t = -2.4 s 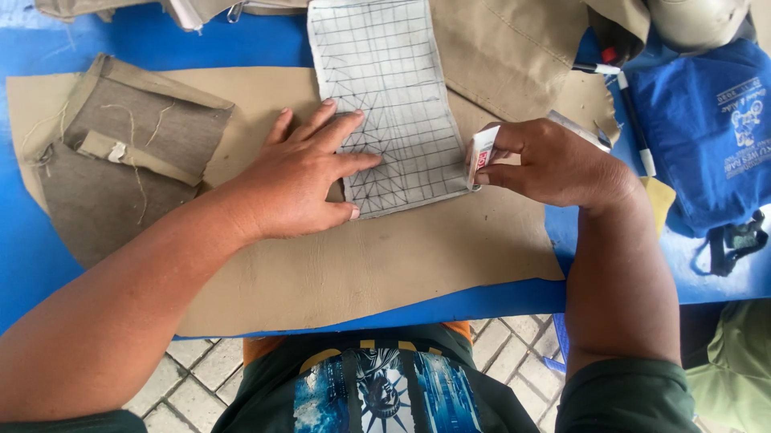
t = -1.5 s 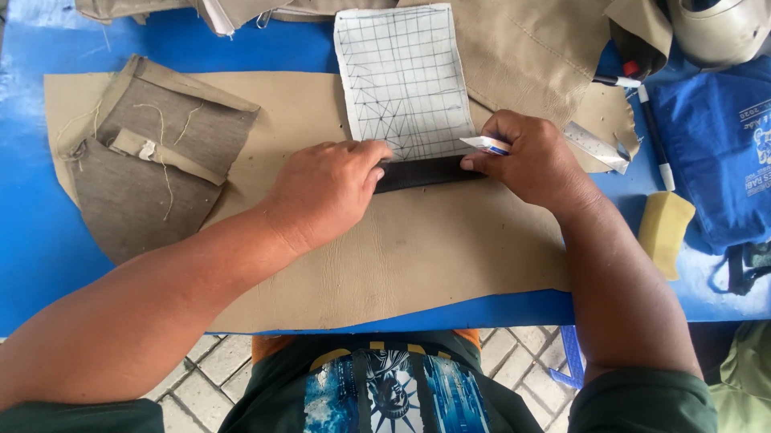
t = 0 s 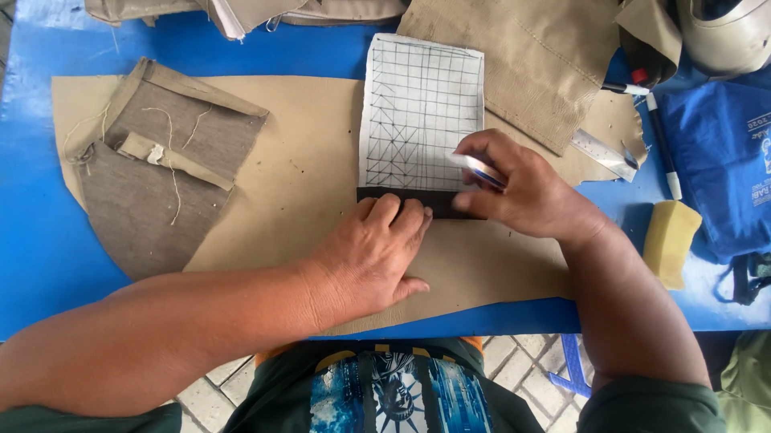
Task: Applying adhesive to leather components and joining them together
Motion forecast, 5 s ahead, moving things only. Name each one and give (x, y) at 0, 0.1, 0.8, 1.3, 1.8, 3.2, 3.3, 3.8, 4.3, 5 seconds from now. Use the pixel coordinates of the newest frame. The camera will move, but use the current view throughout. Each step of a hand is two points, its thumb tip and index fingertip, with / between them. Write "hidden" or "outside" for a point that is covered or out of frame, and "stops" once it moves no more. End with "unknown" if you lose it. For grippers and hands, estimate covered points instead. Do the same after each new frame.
black leather piece with white grid-marked backing: (422, 126) (424, 128) (424, 110) (423, 129) (422, 127) (418, 149) (417, 152) (422, 121) (423, 148) (421, 135)
small white glue tube: (477, 170) (468, 168) (390, 166) (508, 174) (491, 210) (476, 219) (492, 175) (377, 164) (499, 169) (496, 166)
left hand: (423, 291)/(413, 218) (423, 299)/(416, 216) (428, 295)/(415, 225) (419, 278)/(417, 218) (385, 217)/(385, 199) (401, 272)/(406, 214) (406, 296)/(408, 217) (419, 301)/(406, 221) (421, 280)/(412, 203) (381, 168)/(382, 148)
right hand: (455, 201)/(452, 156) (466, 180)/(455, 160) (382, 183)/(374, 156) (500, 185)/(492, 165) (468, 214)/(467, 198) (456, 232)/(452, 204) (476, 204)/(467, 176) (365, 183)/(358, 151) (488, 185)/(482, 164) (479, 173)/(484, 156)

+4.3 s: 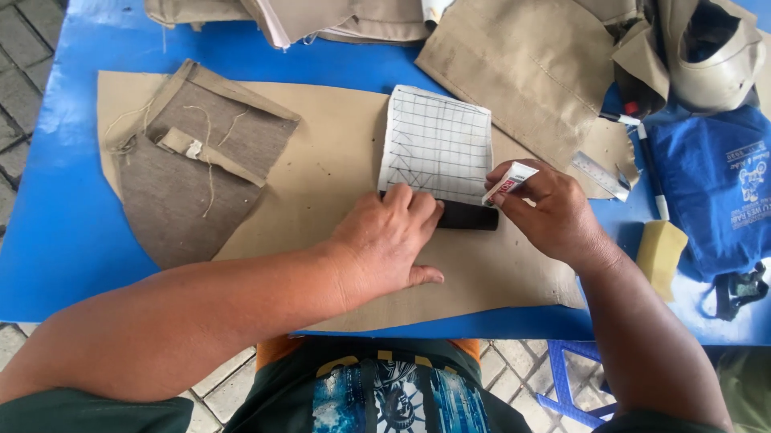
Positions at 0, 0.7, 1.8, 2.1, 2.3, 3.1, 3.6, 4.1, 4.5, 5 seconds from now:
black leather piece with white grid-marked backing: (438, 159) (437, 147) (406, 124) (400, 130) (434, 147) (439, 133) (441, 151) stops
small white glue tube: (508, 182) (503, 179) (418, 129) (422, 136) (485, 145) (500, 158) (488, 171) (482, 184) (491, 173) (483, 168)
left hand: (431, 283)/(425, 209) (400, 175)/(401, 157) (439, 271)/(433, 201) (436, 271)/(432, 201) (437, 271)/(433, 199) (411, 146)/(413, 119) (408, 157)/(408, 143) (408, 175)/(399, 149) (413, 187)/(403, 141) (438, 241)/(439, 173)
right hand: (497, 196)/(492, 176) (488, 185)/(492, 170) (401, 157)/(399, 126) (408, 160)/(405, 136) (469, 166)/(465, 146) (476, 162)/(479, 145) (474, 177)/(477, 162) (461, 190)/(466, 163) (468, 180)/(474, 163) (465, 180)/(462, 154)

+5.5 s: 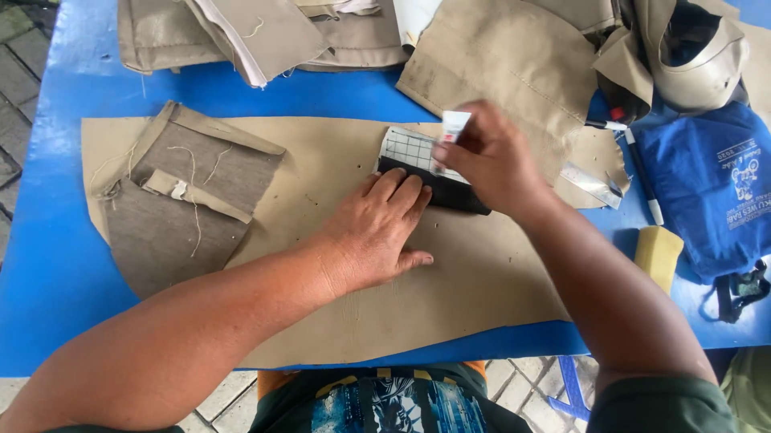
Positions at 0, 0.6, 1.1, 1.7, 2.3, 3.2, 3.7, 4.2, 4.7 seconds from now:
black leather piece with white grid-marked backing: (424, 171) (432, 171) (436, 168) (440, 153) (439, 155) (432, 179) (472, 175) (450, 197) (446, 191)
small white glue tube: (449, 136) (486, 151) (482, 186) (486, 148) (486, 155) (485, 163) (546, 125) (497, 193) (499, 141)
left hand: (427, 259)/(423, 191) (424, 253)/(419, 193) (400, 196)/(410, 173) (407, 142)/(411, 130) (400, 127)/(401, 125) (409, 164)/(419, 119) (432, 206)/(515, 144) (430, 174)/(432, 162) (424, 279)/(433, 282)
right hand: (435, 153)/(448, 123) (461, 173)/(474, 141) (459, 203)/(463, 178) (472, 155)/(481, 134) (470, 170)/(472, 139) (465, 175)/(480, 142) (517, 131)/(529, 105) (486, 212)/(483, 200) (469, 166)/(500, 154)

